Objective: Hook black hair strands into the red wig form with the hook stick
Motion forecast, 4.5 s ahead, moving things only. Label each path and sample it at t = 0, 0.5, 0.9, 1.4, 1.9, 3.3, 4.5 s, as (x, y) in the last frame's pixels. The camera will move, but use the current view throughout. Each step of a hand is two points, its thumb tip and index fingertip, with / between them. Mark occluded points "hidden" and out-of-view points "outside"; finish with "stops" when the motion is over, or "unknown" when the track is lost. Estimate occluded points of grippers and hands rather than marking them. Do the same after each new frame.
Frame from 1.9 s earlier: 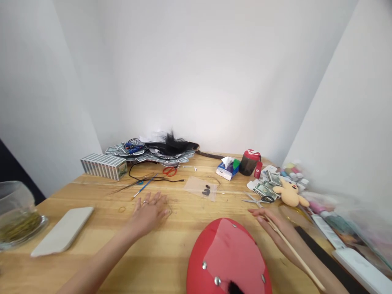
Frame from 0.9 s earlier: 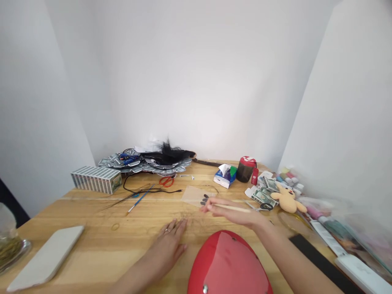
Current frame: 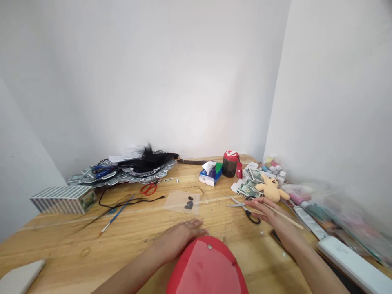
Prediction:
wooden hook stick: (282, 215) (275, 221) (261, 228) (198, 238) (237, 192) (215, 226) (243, 199)
thin bunch of black hair strands: hidden (178, 226) (181, 224) (177, 211) (183, 200) (183, 205) (176, 195)
left hand: (199, 240)/(209, 234) (174, 227)/(173, 210) (184, 223)/(183, 217) (182, 210)/(177, 217) (174, 199)/(168, 216) (182, 203)/(183, 222) (157, 192)/(154, 209)
right hand: (253, 199)/(254, 204) (245, 202)/(245, 208) (230, 205)/(231, 212) (174, 222)/(172, 219) (200, 192)/(207, 204) (186, 196)/(187, 203) (204, 189)/(206, 201)

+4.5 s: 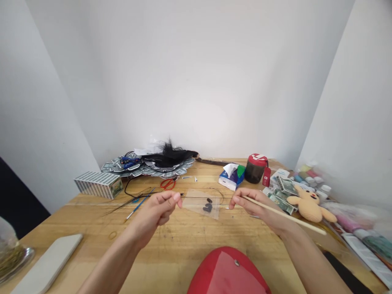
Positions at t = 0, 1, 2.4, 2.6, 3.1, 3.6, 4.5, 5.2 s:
wooden hook stick: (284, 215) (226, 250) (249, 266) (294, 228) (251, 243) (224, 255) (229, 254) (236, 248)
thin bunch of black hair strands: (202, 198) hidden (187, 220) (190, 206) (160, 197) (172, 203) (201, 217) (207, 216)
right hand: (232, 194)/(233, 208) (194, 236)/(193, 249) (192, 255)/(185, 247) (219, 204)/(221, 217) (225, 201)/(224, 209) (202, 233)/(192, 241) (213, 224)/(198, 207) (218, 213)/(215, 221)

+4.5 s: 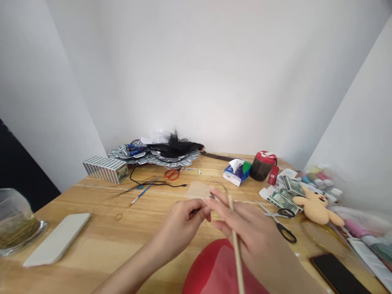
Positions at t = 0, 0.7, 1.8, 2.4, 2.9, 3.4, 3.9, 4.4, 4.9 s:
wooden hook stick: (236, 245) (241, 240) (221, 244) (154, 262) (233, 224) (232, 230) (267, 224) (233, 236) (256, 241)
thin bunch of black hair strands: (207, 207) (212, 207) hidden hidden (205, 203) (207, 203) (202, 205) (210, 208) (207, 199)
left hand: (212, 207)/(213, 222) (204, 204)/(204, 217) (203, 202)/(201, 196) (186, 221)/(187, 210) (203, 191)/(205, 200) (210, 197)/(206, 212) (199, 196)/(200, 209) (210, 208)/(209, 211) (201, 195)/(198, 207)
right hand: (220, 215)/(206, 197) (223, 205)/(220, 212) (200, 239)/(193, 240) (135, 258)/(131, 267) (215, 199)/(211, 201) (215, 198)/(210, 200) (242, 188)/(238, 184) (212, 206)/(212, 216) (215, 202)/(220, 213)

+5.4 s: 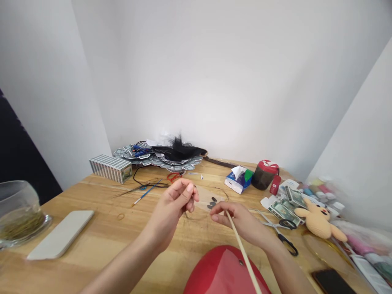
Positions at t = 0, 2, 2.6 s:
wooden hook stick: (243, 252) hidden outside
thin bunch of black hair strands: (189, 206) (207, 238) outside
red wig form: (225, 274) (225, 274) outside
left hand: (196, 183)/(193, 193) (202, 240)/(209, 258) outside

